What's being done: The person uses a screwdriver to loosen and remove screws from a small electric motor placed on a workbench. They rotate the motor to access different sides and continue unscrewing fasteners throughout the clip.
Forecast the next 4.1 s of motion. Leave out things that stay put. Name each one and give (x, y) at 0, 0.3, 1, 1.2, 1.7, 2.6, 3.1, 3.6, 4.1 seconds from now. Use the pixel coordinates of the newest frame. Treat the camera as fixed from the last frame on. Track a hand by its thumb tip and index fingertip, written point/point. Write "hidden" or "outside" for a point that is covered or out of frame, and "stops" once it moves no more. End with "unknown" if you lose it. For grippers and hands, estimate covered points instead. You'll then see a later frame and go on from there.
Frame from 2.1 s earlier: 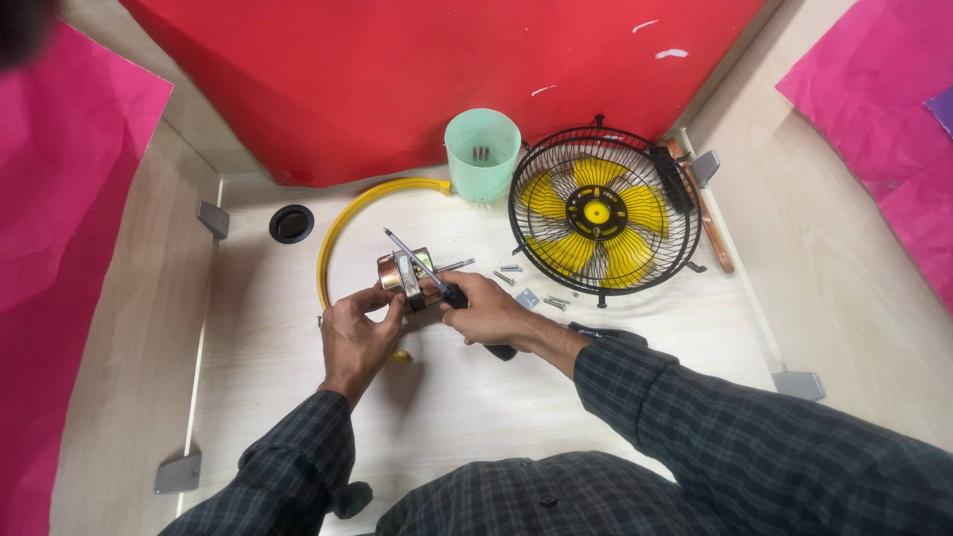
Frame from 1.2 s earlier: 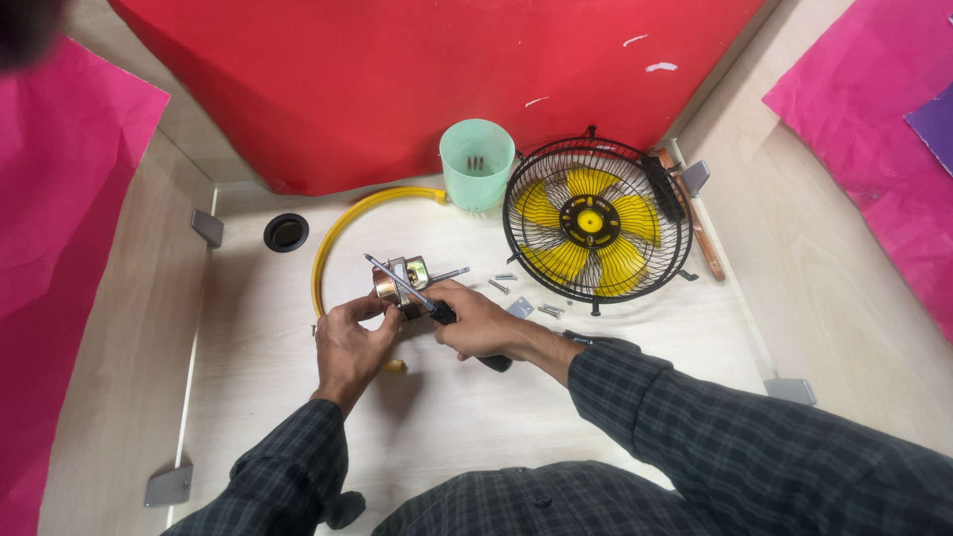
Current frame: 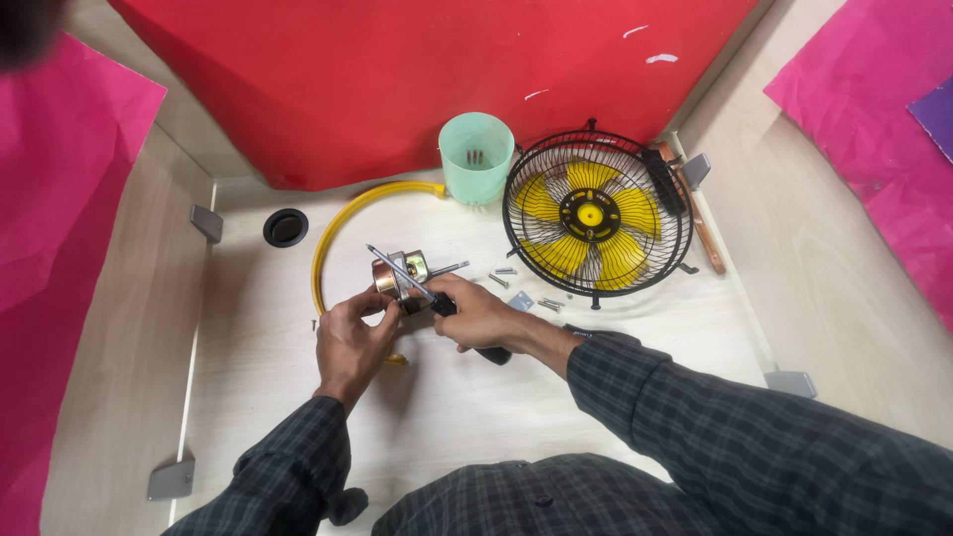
black-handled Phillips screwdriver: (438, 301) (442, 299) (445, 294) (445, 295) (447, 294) (448, 292) (456, 283) (495, 279) (500, 294)
left hand: (393, 307)/(390, 303) (398, 313)/(393, 301) (397, 307)/(393, 303) (394, 306)/(392, 309) (393, 302)/(390, 302) (393, 299)/(389, 300) (396, 313)/(388, 306) (396, 312)/(389, 306) (414, 311)/(388, 301)
right hand: (438, 325)/(415, 295) (440, 321)/(417, 294) (445, 317)/(422, 296) (445, 318)/(422, 297) (441, 319)/(421, 296) (441, 319)/(421, 295) (449, 308)/(434, 286) (484, 302)/(490, 300) (506, 309)/(496, 296)

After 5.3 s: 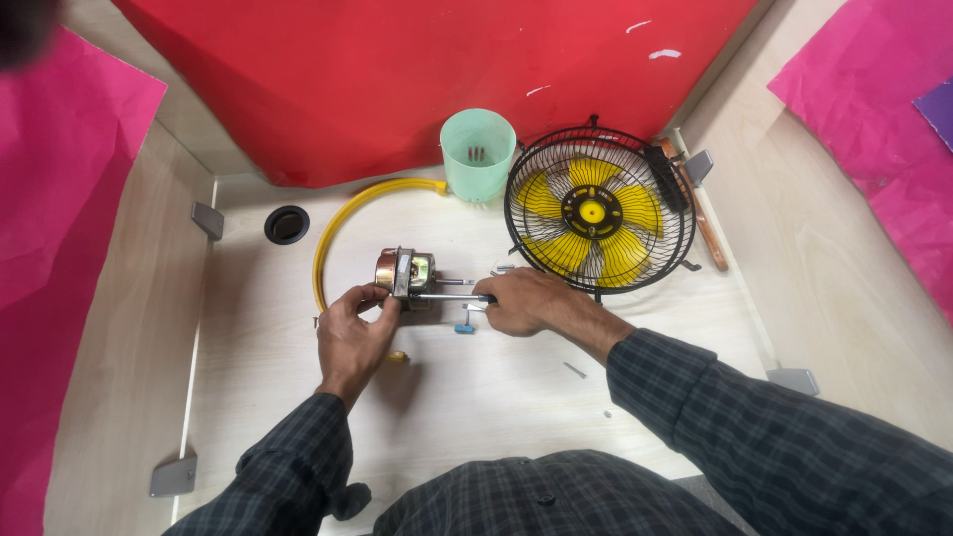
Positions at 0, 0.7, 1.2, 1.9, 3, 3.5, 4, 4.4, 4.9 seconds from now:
right hand: (501, 313)/(481, 298) (512, 311)/(501, 291) (513, 311)/(502, 297) (499, 314)/(491, 300) (504, 317)/(485, 297) (492, 304)/(487, 298) (498, 320)/(482, 304) (502, 315)/(483, 292) (491, 318)/(484, 306)

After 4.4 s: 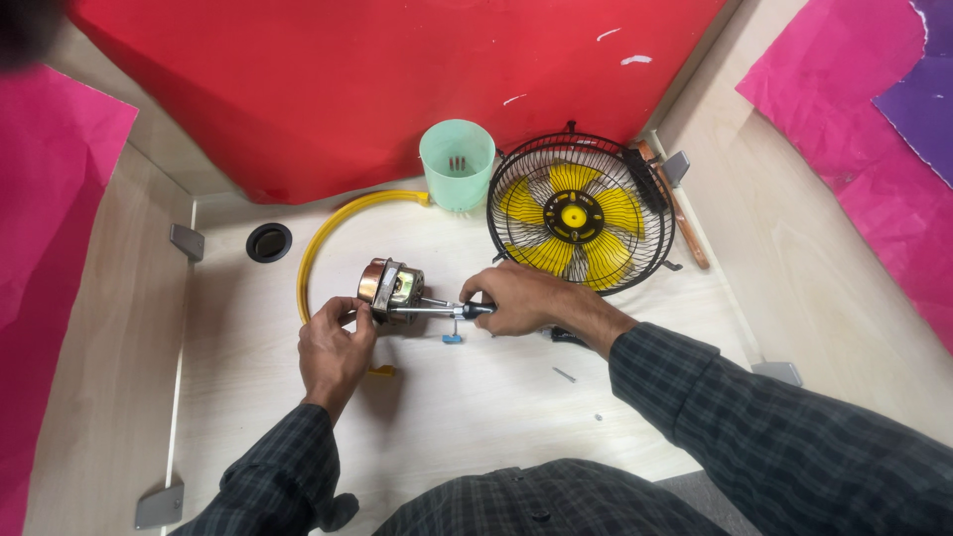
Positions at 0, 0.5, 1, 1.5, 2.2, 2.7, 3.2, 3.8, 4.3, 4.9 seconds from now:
black-handled Phillips screwdriver: (469, 310) (466, 312) (467, 314) (470, 283) (434, 297) stops
left hand: (365, 310)/(362, 311) (366, 310)/(359, 310) (363, 311)/(361, 312) (370, 313)/(363, 314) (385, 324)/(379, 314) (382, 321)/(377, 319) stops
right hand: (486, 324)/(466, 302) (475, 327)/(468, 316) (481, 332)/(469, 315) (450, 316)/(468, 320) (429, 330)/(431, 322) (431, 332)/(425, 328) (436, 333)/(435, 327) (435, 332)/(431, 329) stops

